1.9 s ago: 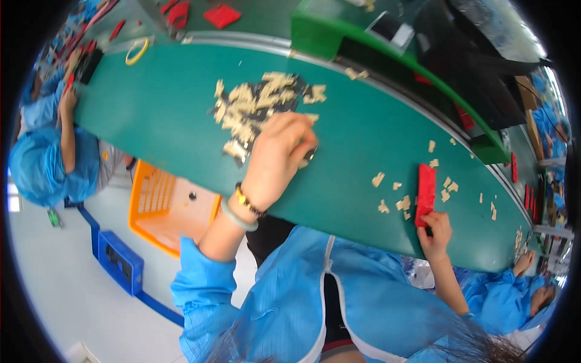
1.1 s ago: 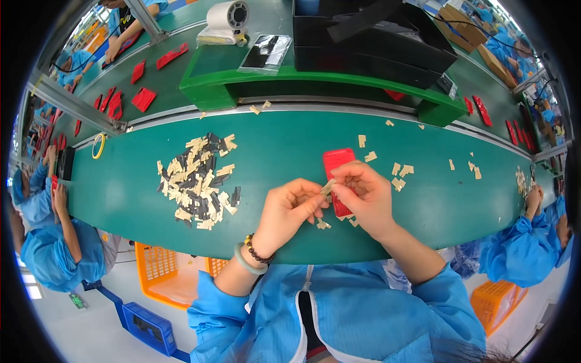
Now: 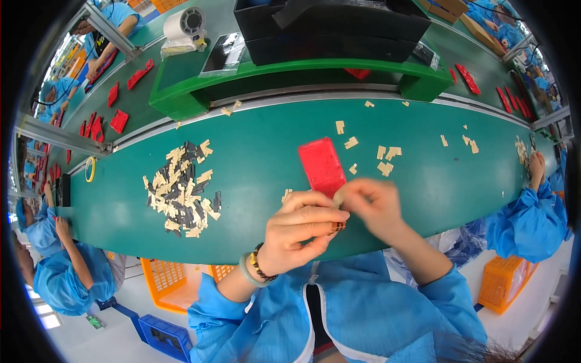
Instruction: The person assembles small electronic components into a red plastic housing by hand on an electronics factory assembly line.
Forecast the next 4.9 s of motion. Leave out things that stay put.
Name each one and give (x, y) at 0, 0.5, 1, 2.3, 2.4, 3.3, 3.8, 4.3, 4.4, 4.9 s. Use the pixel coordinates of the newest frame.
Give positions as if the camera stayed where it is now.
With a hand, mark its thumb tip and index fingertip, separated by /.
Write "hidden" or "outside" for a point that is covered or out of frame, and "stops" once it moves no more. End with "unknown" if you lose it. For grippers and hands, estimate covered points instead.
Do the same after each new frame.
red plastic housing: (323, 169) (323, 169) (323, 172) (323, 185) (323, 185) (333, 189) (312, 196) (317, 189) (314, 186) (195, 90)
red plastic housing: hidden hidden hidden hidden hidden hidden (445, 75) (488, 86) (495, 102) (424, 171)
small black adhesive part: (339, 225) (329, 201) hidden (308, 157) (308, 156) hidden hidden hidden hidden hidden
left hand: (338, 238)/(339, 227) (320, 213)/(322, 201) (315, 187)/(324, 172) (324, 209)/(313, 183) (324, 208)/(313, 184) (327, 179)/(315, 160) (310, 183)/(303, 154) (316, 182)/(308, 148) (324, 188)/(310, 152) (190, 151)/(181, 122)
right hand: (341, 198)/(337, 196) (331, 212)/(336, 198) (342, 183)/(339, 171) (313, 153)/(314, 155) (312, 153)/(314, 156) (346, 154)/(339, 147) (456, 88)/(455, 78) (481, 92)/(486, 88) (490, 111)/(497, 107) (413, 215)/(417, 208)

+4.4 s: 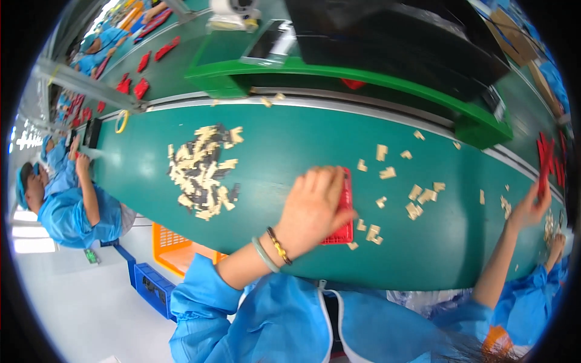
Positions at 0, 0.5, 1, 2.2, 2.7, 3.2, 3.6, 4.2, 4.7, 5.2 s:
red plastic housing: (337, 207) (225, 74) (147, 72) stops
red plastic housing: (545, 172) (452, 230) (322, 192) (313, 191) (313, 191) (313, 191) (313, 194) (321, 196) stops
small black adhesive part: hidden hidden (241, 162) (305, 210) (313, 269) (327, 238) (319, 200) (311, 162) stops
left hand: (347, 211)/(343, 170) (215, 140)/(208, 109) (241, 167)/(236, 161) (299, 219)/(299, 212) (308, 267)/(306, 263) (314, 245)/(319, 236) (305, 204)/(316, 186) (314, 206)/(312, 188) stops
right hand: (537, 181)/(545, 178) (424, 269)/(430, 266) (332, 236)/(319, 223) (313, 214)/(312, 208) (362, 210)/(363, 204) (325, 249)/(341, 241) (334, 212)/(335, 198) (315, 159)/(320, 161) (315, 159)/(321, 161) (317, 173)/(324, 158)

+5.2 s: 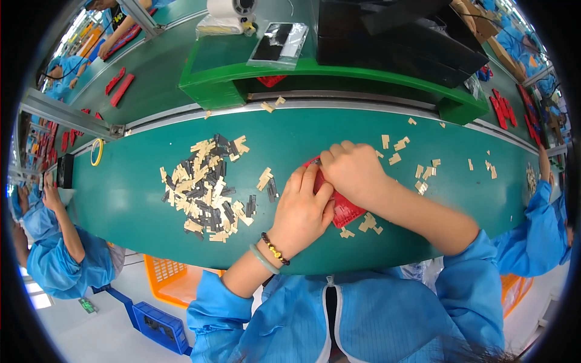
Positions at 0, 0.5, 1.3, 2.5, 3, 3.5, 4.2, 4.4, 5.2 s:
red plastic housing: (334, 192) (336, 189) (340, 211) (162, 75) stops
red plastic housing: hidden hidden hidden (482, 141) (336, 192) (332, 184) stops
small black adhesive part: (319, 160) (321, 158) (315, 180) hidden hidden hidden hidden hidden hidden
small black adhesive part: hidden hidden hidden hidden (232, 156) (348, 196) (366, 217) (371, 236) (342, 187)
left hand: (329, 201)/(327, 186) (324, 185)/(323, 166) (331, 235)/(334, 201) (197, 150)/(193, 142) (230, 159)/(229, 153) (342, 208)/(344, 209) (365, 237)/(370, 232) (362, 240)/(368, 233) (327, 201)/(345, 173)
right hand: (325, 170)/(331, 155) (363, 182)/(362, 172) (346, 177)/(341, 146) (484, 164)/(489, 155) (337, 223)/(329, 193) (366, 193)/(369, 187) (370, 214)/(366, 213) (390, 184)/(391, 179) (368, 197)/(370, 182)

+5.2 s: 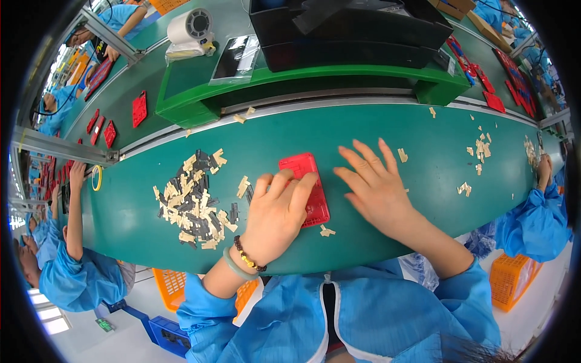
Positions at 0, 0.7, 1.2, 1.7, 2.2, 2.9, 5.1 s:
small black adhesive part: (318, 187) (300, 159) (296, 161) (298, 158) (299, 155) hidden hidden
left hand: (302, 202)/(313, 173) (309, 201)/(304, 180) (306, 202)/(303, 178) (305, 185)/(303, 155) (300, 218)/(298, 169) (350, 154)/(336, 116) (222, 267)/(211, 269)
right hand: (346, 193)/(345, 178) (306, 155)/(310, 159) (304, 155)/(307, 153) (362, 155)/(359, 145) (490, 112)/(490, 102) (471, 86)/(478, 73) outside

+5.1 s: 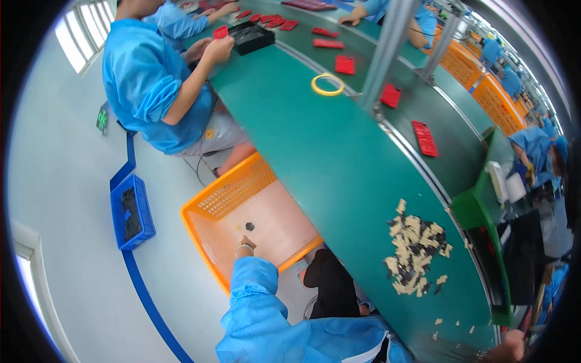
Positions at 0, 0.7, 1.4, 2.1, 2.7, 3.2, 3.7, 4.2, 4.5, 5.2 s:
red plastic housing: hidden hidden hidden hidden hidden hidden (515, 328) (515, 328) (515, 328) (506, 306)
flat black patch with white spot: (250, 226) (250, 226) (250, 226) (250, 226) (250, 226) (212, 174) (270, 175) (469, 199) (437, 139) (483, 189)
left hand: (250, 246)/(238, 234) (263, 254)/(251, 238) (258, 256)/(253, 243) (256, 253)/(242, 252) (256, 233)/(251, 235) (212, 200)/(223, 195) (284, 193)/(294, 182) (478, 212)/(480, 201) (443, 148)/(445, 134) (423, 334)/(436, 328)

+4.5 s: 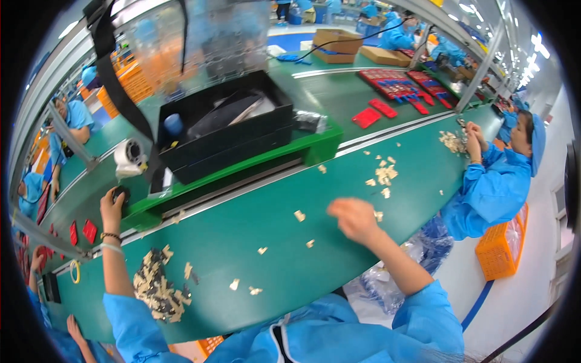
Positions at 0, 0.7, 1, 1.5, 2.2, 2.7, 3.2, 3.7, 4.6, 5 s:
red plastic housing: (367, 117) (342, 124) (345, 114) (323, 134) hidden hidden hidden hidden hidden hidden
red plastic housing: (382, 108) (382, 108) (382, 108) (374, 106) (285, 256) (263, 263) (256, 257) stops
small black adhesive part: hidden hidden hidden hidden hidden hidden (190, 262) (209, 259) (273, 290) (266, 278)
left hand: (123, 194)/(116, 186) (244, 304)/(242, 291) (247, 296)/(233, 280) (222, 299)/(206, 283) (191, 272)/(185, 266) (194, 265)/(191, 258) (188, 260)/(186, 257) (216, 269)/(219, 262) (262, 292)/(260, 286) (262, 286)/(262, 274)
right hand: (344, 214)/(335, 210) (358, 137)/(357, 129) (361, 127)/(361, 120) (377, 118)/(374, 110) (310, 273)/(300, 268) (284, 286)/(275, 280) (223, 272)/(219, 263) (226, 267)/(214, 264) (267, 258)/(264, 258) (271, 281)/(273, 270)

